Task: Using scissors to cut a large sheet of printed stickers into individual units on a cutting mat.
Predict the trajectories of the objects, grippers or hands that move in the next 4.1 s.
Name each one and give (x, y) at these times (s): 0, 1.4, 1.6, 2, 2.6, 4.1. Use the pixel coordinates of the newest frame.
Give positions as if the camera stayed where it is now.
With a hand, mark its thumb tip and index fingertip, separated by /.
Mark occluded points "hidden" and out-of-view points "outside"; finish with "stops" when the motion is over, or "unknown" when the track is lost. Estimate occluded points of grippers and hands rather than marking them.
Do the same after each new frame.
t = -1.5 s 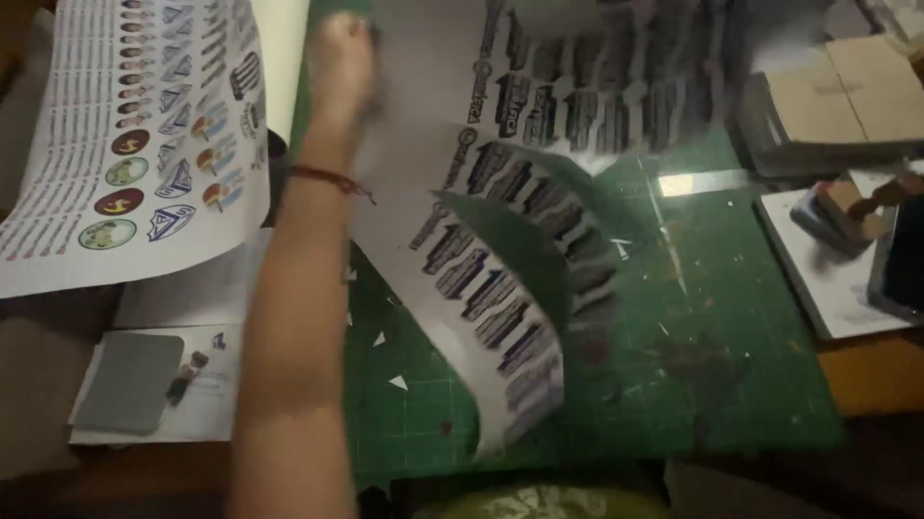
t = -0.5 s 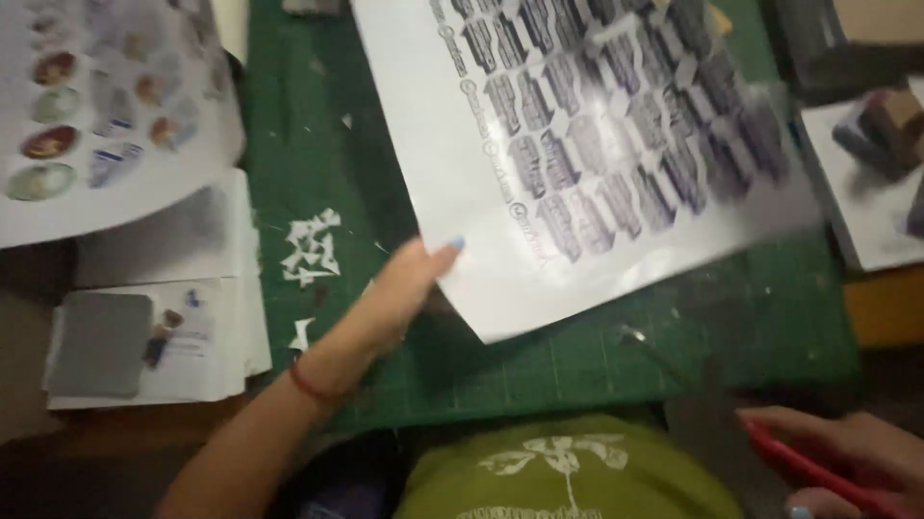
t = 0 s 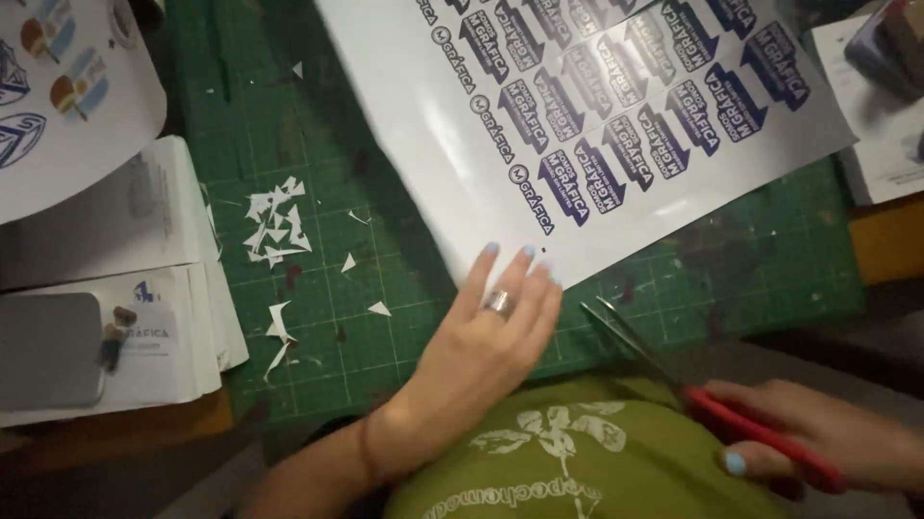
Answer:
red-handled scissors: (700, 401) (650, 360) (644, 337) (654, 329) (628, 305) (567, 244)
large purple logo sticker sheet: (592, 101) (582, 125) (575, 123) (575, 123) (566, 125) (546, 119)
left hand: (514, 308)/(557, 289) (568, 321)/(580, 299) (587, 341)/(594, 317) (597, 353)/(603, 329) (601, 358)/(608, 343) (610, 397)/(619, 377)
right hand: (717, 455)/(679, 424) (646, 408)/(636, 398) (646, 391)/(622, 377) (651, 375)/(640, 375) (619, 346)/(645, 359) (551, 283)/(579, 300)

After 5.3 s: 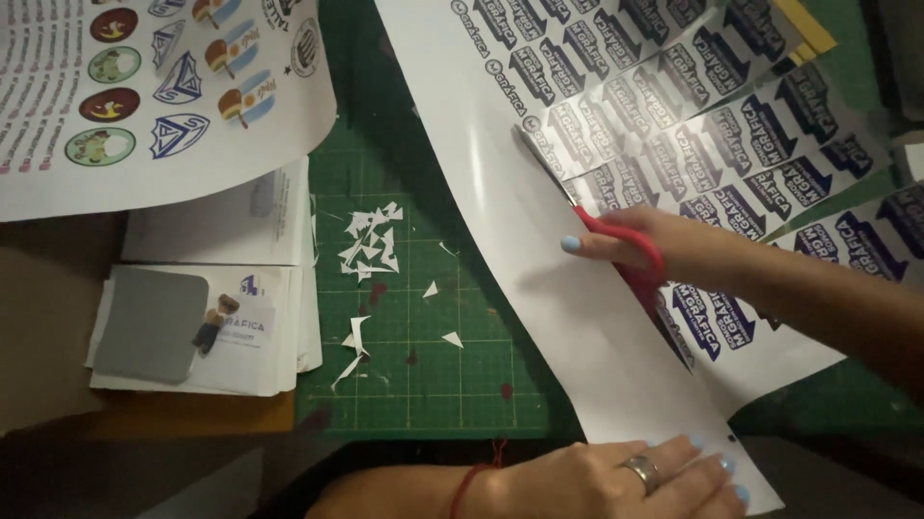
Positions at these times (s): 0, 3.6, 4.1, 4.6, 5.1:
red-handled scissors: (592, 223) (504, 72) (491, 59) (576, 120) (697, 181)
blank white paper strip: hidden hidden hidden (500, 253) (482, 204)
right hand: (571, 248)/(599, 276) (474, 94)/(503, 115) (460, 80)/(501, 102) (591, 165)/(570, 170) (720, 208)/(720, 178)

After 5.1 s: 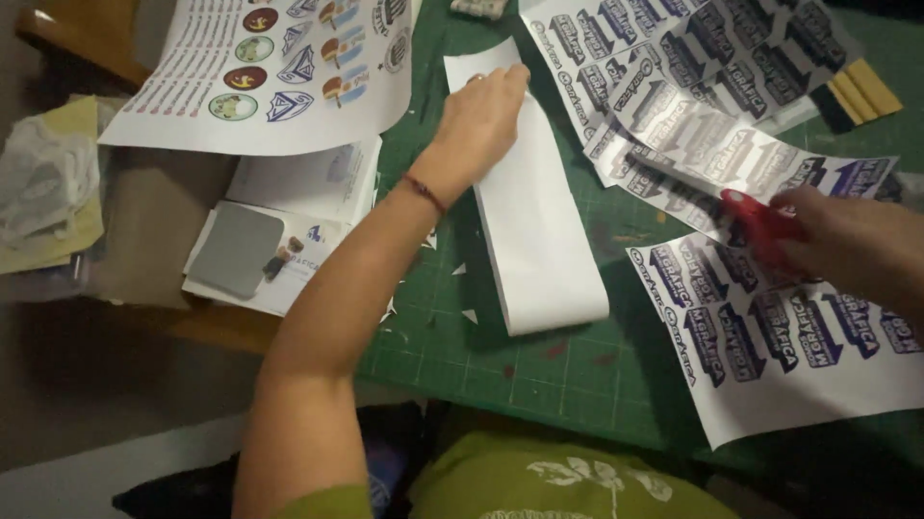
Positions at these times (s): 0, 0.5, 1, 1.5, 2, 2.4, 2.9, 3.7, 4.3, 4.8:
blank white paper strip: (537, 209) (534, 198) (545, 191) (609, 273) (582, 296) (491, 187) (451, 151) (425, 320) hidden hidden
black plastic trash bag: (383, 461) (383, 461) (383, 461) (383, 461) (383, 461) (383, 461) (397, 296) (389, 328) (341, 409) (341, 409)
left hand: (493, 98)/(516, 88) (494, 106)/(520, 88) (475, 133)/(530, 188) (544, 311)/(579, 320) (565, 273)/(574, 212) (290, 179)/(323, 101) (358, 254)/(345, 272) (354, 203)/(365, 211) (368, 299)/(356, 296) (617, 266)/(600, 257)
right hand: (769, 247)/(775, 219) (588, 326)/(529, 277) (596, 288)/(594, 255) (643, 300)/(641, 264) (617, 268)/(606, 205) (602, 182)/(566, 66) (558, 133)/(521, 50) (468, 324)/(431, 275) (698, 397)/(631, 302) (811, 284)/(817, 224)

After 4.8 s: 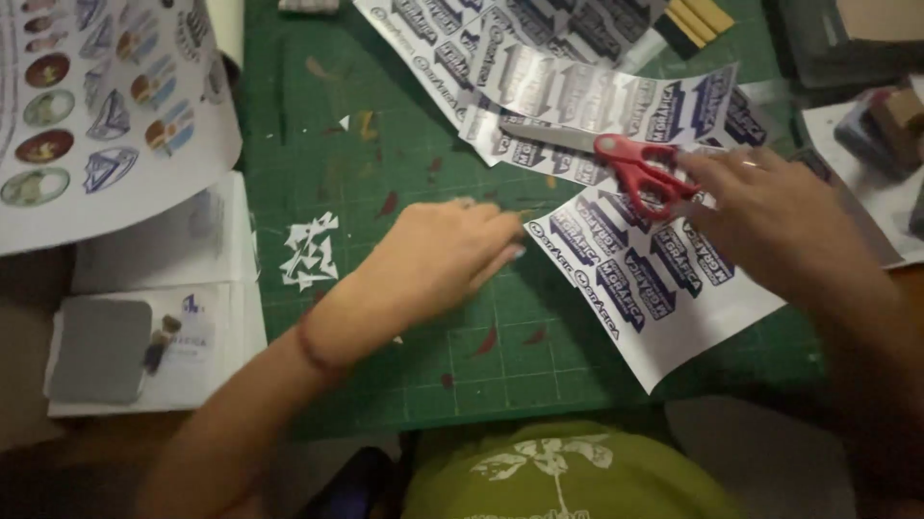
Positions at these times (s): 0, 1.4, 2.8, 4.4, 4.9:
red-handled scissors: (618, 153) (642, 144) outside (790, 130) (676, 132)
purple logo sticker strip: (606, 112) (606, 112) (606, 117) (404, 66) (399, 61)
purple logo sticker strip: hidden (450, 55) (471, 67) stops
sticker strip with wide left margin: hidden (368, 65) (413, 58) (413, 58) (368, 139)
left hand: (512, 254)/(494, 249) (424, 173)/(431, 145) (703, 147)/(758, 149) outside (314, 91)/(325, 80)
right hand: (687, 218)/(678, 161) (670, 195)/(668, 144) (871, 120)/outside (732, 189)/(759, 127) (658, 215)/(659, 158)

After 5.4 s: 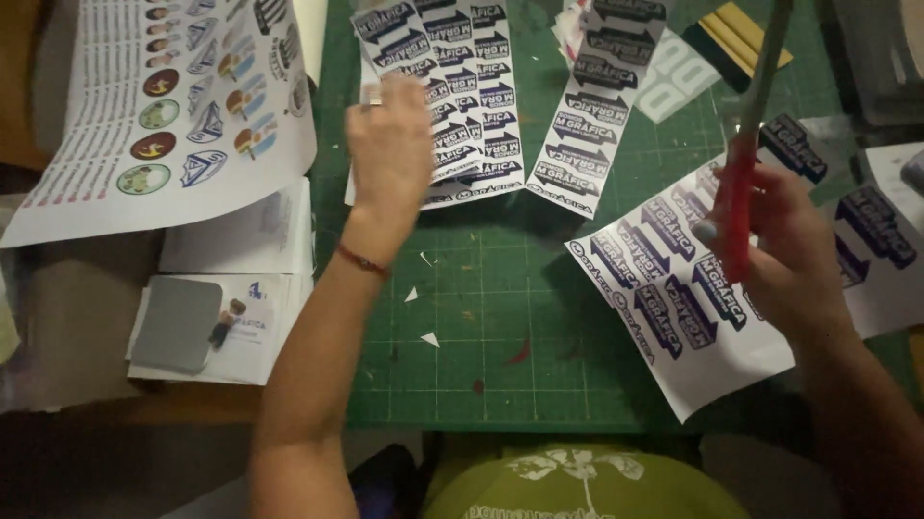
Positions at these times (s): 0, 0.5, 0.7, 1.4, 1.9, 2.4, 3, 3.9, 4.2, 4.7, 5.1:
red-handled scissors: (744, 159) (582, 192) (534, 209) (487, 297) (842, 134) (826, 104) (773, 220) (877, 159) (869, 105) (668, 349) (644, 308)
sticker strip with wide right margin: (744, 310) (744, 310) (744, 310) (744, 310) (744, 310) (744, 310) (744, 310) (744, 310) (637, 228) (485, 140) (499, 148)
purple logo sticker strip: (679, 209) (679, 209) (679, 209) (679, 209) (679, 209) (679, 209) (529, 102) (370, 89) stops
purple logo sticker strip: (596, 108) (588, 95) (585, 100) (516, 154) (447, 110) (462, 98) hidden hidden hidden hidden hidden
purple logo sticker strip: (494, 98) (536, 89) stops
left hand: (427, 119)/(411, 97) (508, 201)/(529, 198) (506, 204)/(504, 212) (497, 114)/(532, 120) (413, 115)/(384, 58) (588, 179)/(595, 122) (502, 78)/(507, 65) (637, 239)/(632, 187) (568, 192)/(583, 206) (435, 118)/(447, 122) (467, 132)/(477, 113)
right hand: (699, 233)/(716, 180) (589, 234)/(588, 182) (564, 232)/(547, 183) (515, 268)/(487, 274) (825, 150)/(871, 110) (826, 147)/(860, 80) (745, 240)/(767, 184) (854, 190)/(901, 129) (812, 125)/(901, 57) (675, 414)/(641, 366) (641, 370)/(619, 327)

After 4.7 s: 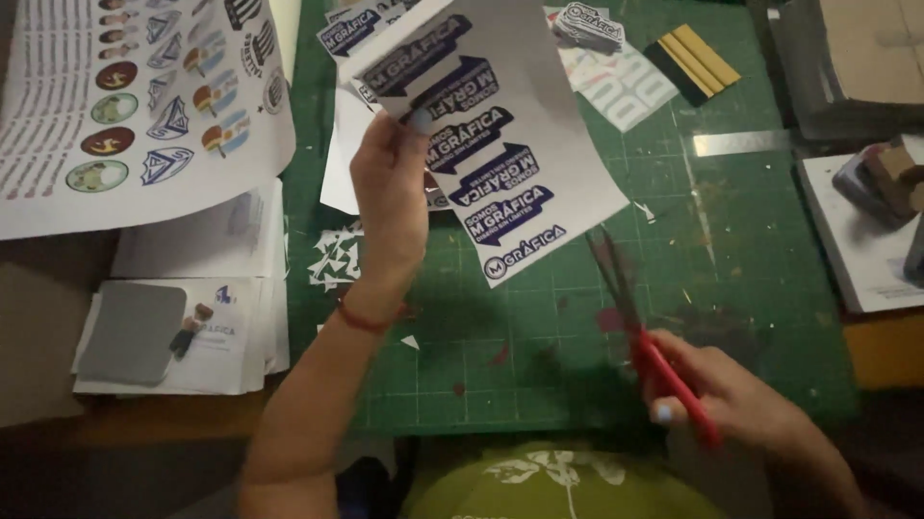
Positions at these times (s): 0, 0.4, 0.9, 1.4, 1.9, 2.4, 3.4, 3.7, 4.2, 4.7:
red-handled scissors: (645, 349) (622, 310) (624, 310) (622, 310) (622, 308) (620, 306) (631, 282) (640, 277) (647, 272) (675, 275)
sticker strip with wide right margin: (491, 137) (497, 146) (505, 149) (506, 148) (511, 149) (530, 160) (568, 183) (587, 204) (603, 217) (654, 248)
left hand: (425, 119)/(436, 125) (457, 135)/(466, 117) (453, 132)/(464, 116) (453, 136)/(464, 120) (453, 137)/(463, 115) (482, 153)/(496, 140) (512, 171)/(538, 173) (539, 190)/(556, 189) (567, 219)/(574, 219) (610, 254)/(593, 265)
right hand: (655, 411)/(620, 367) (623, 369)/(598, 330) (630, 365)/(601, 325) (630, 368)/(602, 329) (619, 364)/(601, 328) (611, 353)/(596, 326) (620, 324)/(606, 297) (621, 316)/(603, 286) (621, 311)/(608, 279) (638, 287)/(621, 265)

